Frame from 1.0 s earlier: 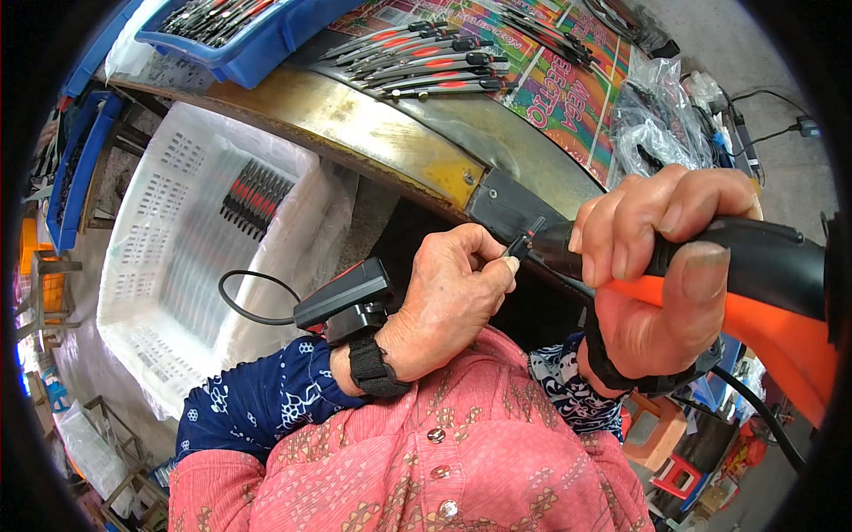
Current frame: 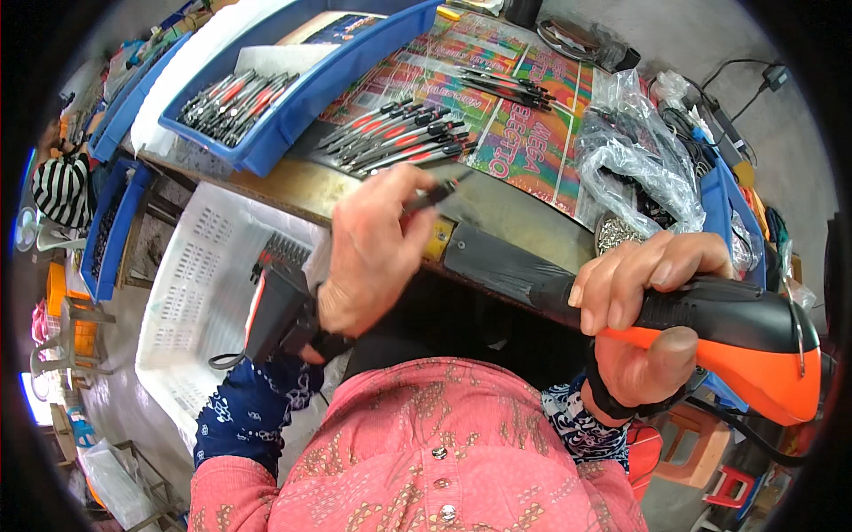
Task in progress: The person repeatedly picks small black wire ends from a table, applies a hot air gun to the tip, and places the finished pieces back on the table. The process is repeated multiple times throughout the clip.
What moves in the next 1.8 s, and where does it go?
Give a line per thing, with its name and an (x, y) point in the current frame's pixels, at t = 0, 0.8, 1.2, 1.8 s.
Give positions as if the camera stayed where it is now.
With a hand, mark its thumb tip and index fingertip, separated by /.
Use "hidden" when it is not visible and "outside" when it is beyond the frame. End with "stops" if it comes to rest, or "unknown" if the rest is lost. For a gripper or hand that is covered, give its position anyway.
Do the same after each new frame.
orange and black electric tool: (719, 339) (722, 307) (719, 298) (724, 295)
slim black-tipped pen-like piece: (426, 199) (447, 64) hidden hidden
left hand: (427, 211)/(424, 184) (458, 92)/(459, 77) (509, 94)/(513, 81) (513, 99)/(514, 89)
right hand: (643, 354)/(671, 264) (661, 318)/(663, 258) (666, 317)/(668, 257) (667, 313)/(670, 256)

